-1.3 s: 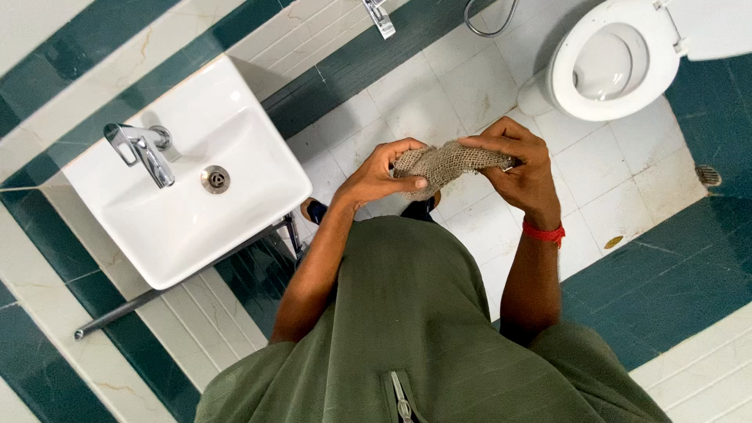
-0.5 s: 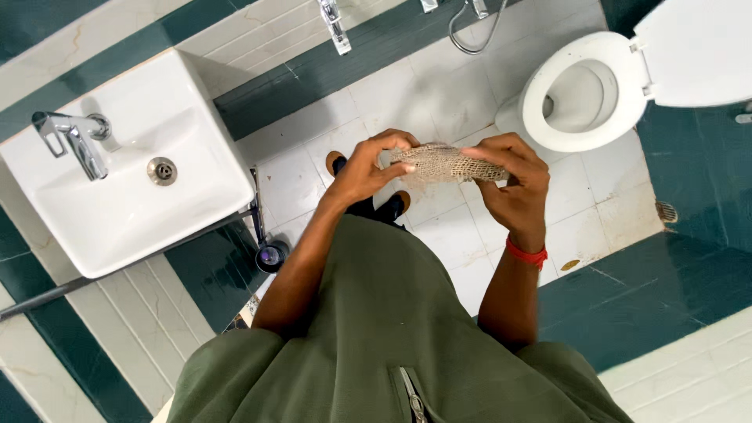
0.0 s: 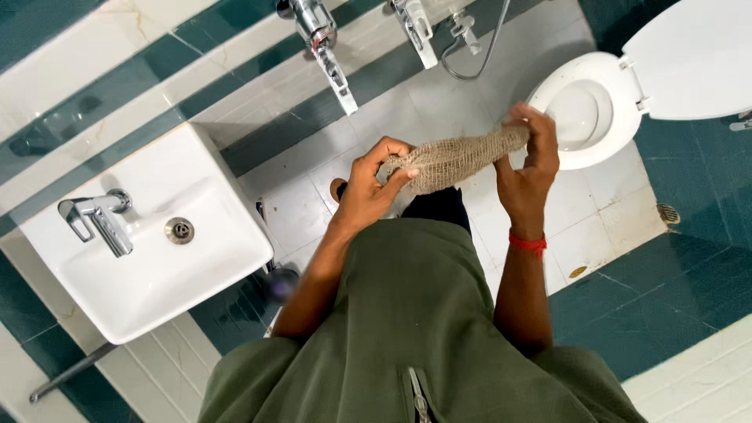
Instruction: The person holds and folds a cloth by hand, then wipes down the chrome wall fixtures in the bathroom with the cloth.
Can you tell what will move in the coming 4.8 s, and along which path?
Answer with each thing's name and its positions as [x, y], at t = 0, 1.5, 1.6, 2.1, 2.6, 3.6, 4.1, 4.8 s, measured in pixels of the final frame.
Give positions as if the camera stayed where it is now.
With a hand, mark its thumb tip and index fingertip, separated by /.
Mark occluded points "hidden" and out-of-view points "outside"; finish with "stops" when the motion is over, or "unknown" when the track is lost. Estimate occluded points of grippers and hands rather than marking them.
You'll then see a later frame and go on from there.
brown burlap cloth: [451, 161] [383, 144] [386, 149] [397, 157] [426, 146] [384, 149] [359, 134] [398, 126]
left hand: [416, 170]/[411, 157] [381, 159]/[381, 147] [379, 164]/[381, 155] [394, 180]/[388, 131] [408, 171]/[395, 160] [378, 162]/[386, 148] [360, 142]/[367, 139] [363, 173]/[354, 155]
right hand: [494, 145]/[514, 112] [419, 143]/[406, 105] [409, 159]/[389, 118] [405, 162]/[416, 153] [430, 142]/[451, 130] [431, 125]/[395, 126] [418, 122]/[403, 138] [454, 113]/[460, 96]

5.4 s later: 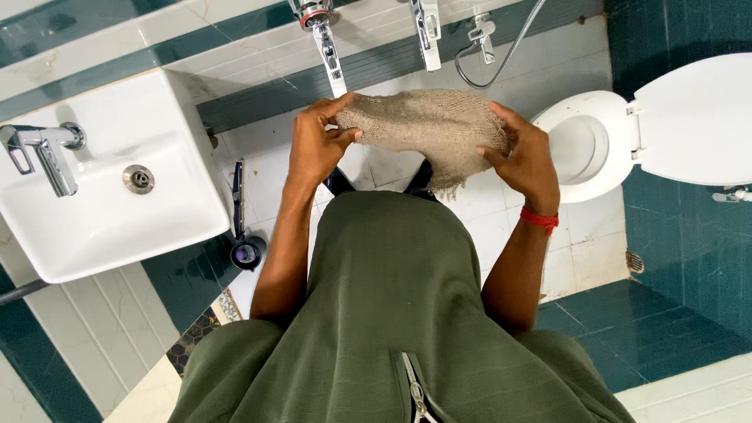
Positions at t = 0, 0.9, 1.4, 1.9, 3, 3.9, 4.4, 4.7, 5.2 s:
brown burlap cloth: [431, 127] [434, 126] [413, 111] [461, 124] [295, 18] [306, 4] outside outside outside
left hand: [361, 132]/[356, 92] [335, 56]/[361, 59] [330, 51]/[357, 51] [388, 176]/[377, 109] [235, 7]/[220, 9] [305, 52]/[284, 7] [303, 45]/[271, 8] outside outside
right hand: [473, 150]/[491, 99] [540, 97]/[525, 84] [444, 170]/[448, 118] [484, 138]/[490, 131] unknown

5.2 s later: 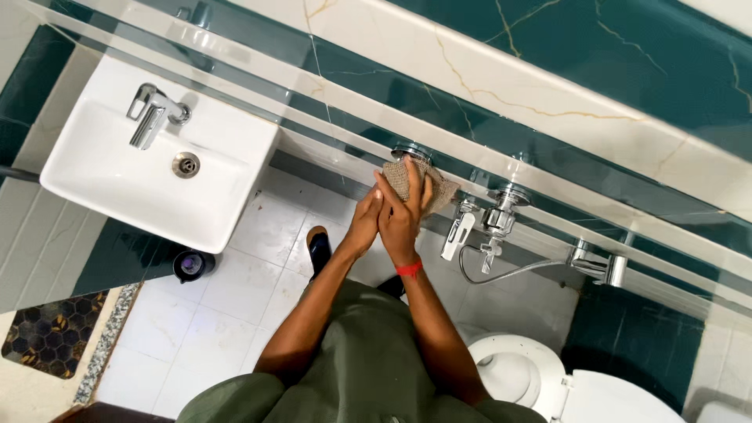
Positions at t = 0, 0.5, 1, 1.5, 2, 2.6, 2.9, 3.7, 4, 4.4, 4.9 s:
brown burlap cloth: [416, 183] [404, 171] [394, 177] [428, 202] [425, 193] [427, 189] [403, 182] [423, 198] [415, 208] [489, 254] [507, 225]
left hand: [385, 192]/[391, 173] [392, 190]/[409, 172] [400, 201]/[417, 190] [400, 199]/[405, 174] [406, 206]/[414, 181] [399, 199]/[408, 175] [406, 197]/[421, 178] [408, 213]/[423, 181] [394, 212]/[404, 184] [437, 248]/[455, 230] [481, 241]/[498, 216]
right hand: [384, 190]/[382, 170] [401, 184]/[426, 167] [404, 209]/[428, 197] [425, 211]/[459, 198] [417, 201]/[448, 185] [402, 201]/[404, 182] [423, 206]/[445, 188] [439, 207]/[441, 189] [426, 215]/[434, 201] [490, 274]/[503, 263] [502, 233]/[524, 221]

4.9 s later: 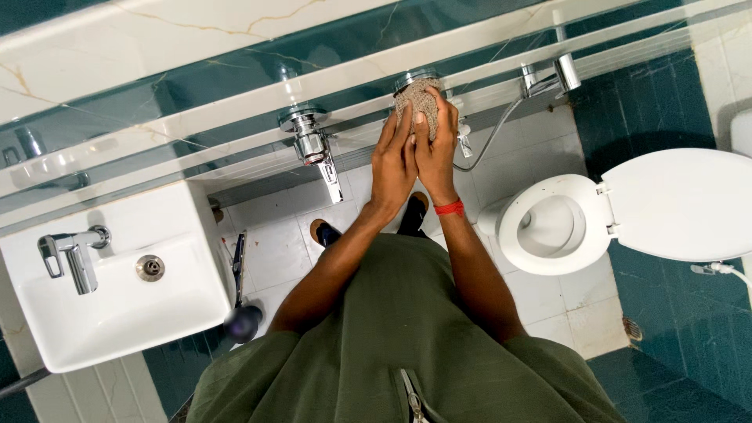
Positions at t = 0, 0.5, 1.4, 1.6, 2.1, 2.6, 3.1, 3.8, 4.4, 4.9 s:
brown burlap cloth: [418, 107] [412, 105] [407, 106] [429, 93] [430, 117] [424, 95] [404, 109] [387, 113] [392, 114] [422, 129]
left hand: [411, 139]/[405, 106] [410, 142]/[405, 102] [424, 138]/[410, 96] [423, 143]/[415, 118] [427, 145]/[438, 119] [402, 134]/[404, 110] [410, 133]/[414, 97] [413, 140]/[423, 100] [404, 145]/[400, 95] [403, 167]/[409, 132]
right hand: [419, 118]/[427, 91] [412, 114]/[410, 88] [422, 106]/[426, 81] [405, 121]/[398, 96] [454, 106]/[447, 88] [405, 126]/[392, 104] [420, 111]/[422, 83] [422, 113]/[418, 88] [413, 111]/[413, 80] [430, 142]/[430, 120]

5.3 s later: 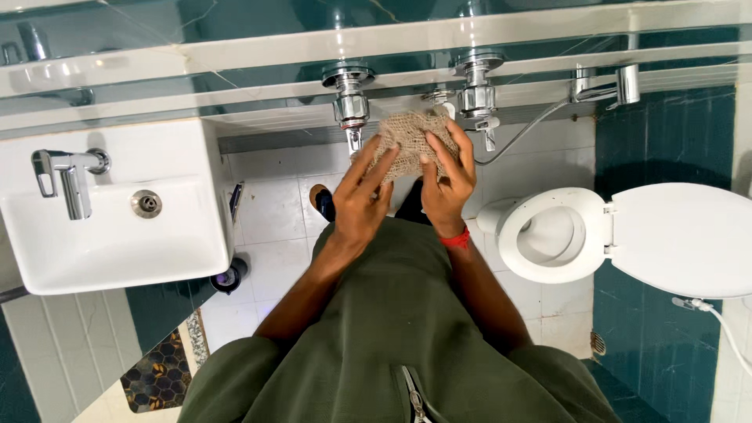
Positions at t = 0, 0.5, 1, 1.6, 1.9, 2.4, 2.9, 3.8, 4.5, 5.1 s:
brown burlap cloth: [410, 140] [355, 94] [363, 103] [365, 108] [367, 144] [358, 129] [362, 129] [364, 148] [367, 161] [373, 164]
left hand: [388, 177]/[396, 147] [354, 142]/[353, 106] [355, 153]/[344, 116] [354, 160]/[362, 125] [360, 182]/[367, 153] [361, 171]/[366, 133] [364, 142]/[354, 109] [355, 169]/[354, 148] [360, 162]/[346, 137] [358, 157]/[346, 134]
right hand: [423, 151]/[428, 131] [374, 119]/[372, 89] [357, 132]/[337, 115] [380, 134]/[378, 109] [385, 154]/[373, 140] [375, 144]/[374, 128] [373, 128]/[371, 124] [382, 151]/[374, 134] [379, 163]/[375, 144] [382, 160]/[378, 140]

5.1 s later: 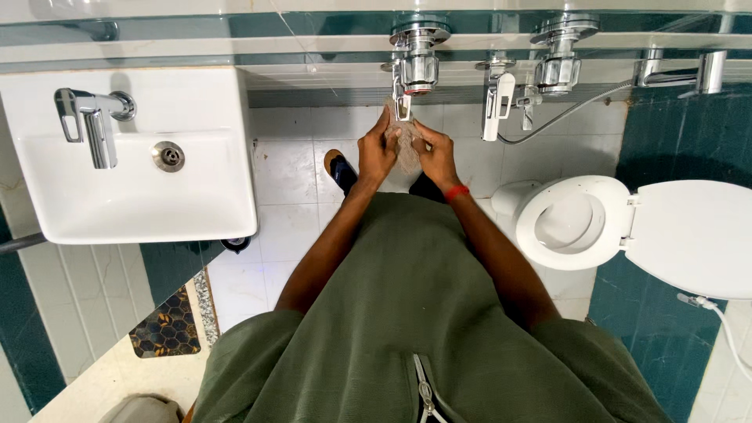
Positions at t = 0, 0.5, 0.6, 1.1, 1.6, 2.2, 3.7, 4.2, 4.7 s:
brown burlap cloth: [405, 142] [394, 86] [400, 80] [409, 116] [402, 98] [397, 85] [405, 129] [396, 113] [398, 102]
left hand: [391, 133]/[380, 107] [402, 106]/[392, 73] [404, 107]/[395, 70] [401, 96]/[394, 104] [400, 113]/[405, 91] [401, 114]/[401, 75] [400, 134]/[395, 109] [396, 116]/[388, 91] [399, 113]/[394, 86]
right hand: [414, 138]/[412, 117] [417, 102]/[422, 88] [405, 97]/[410, 89] [402, 91]/[428, 88] [417, 109]/[417, 96] [415, 101]/[415, 87] [413, 138]/[413, 115] [409, 118]/[408, 105] [415, 113]/[413, 103]

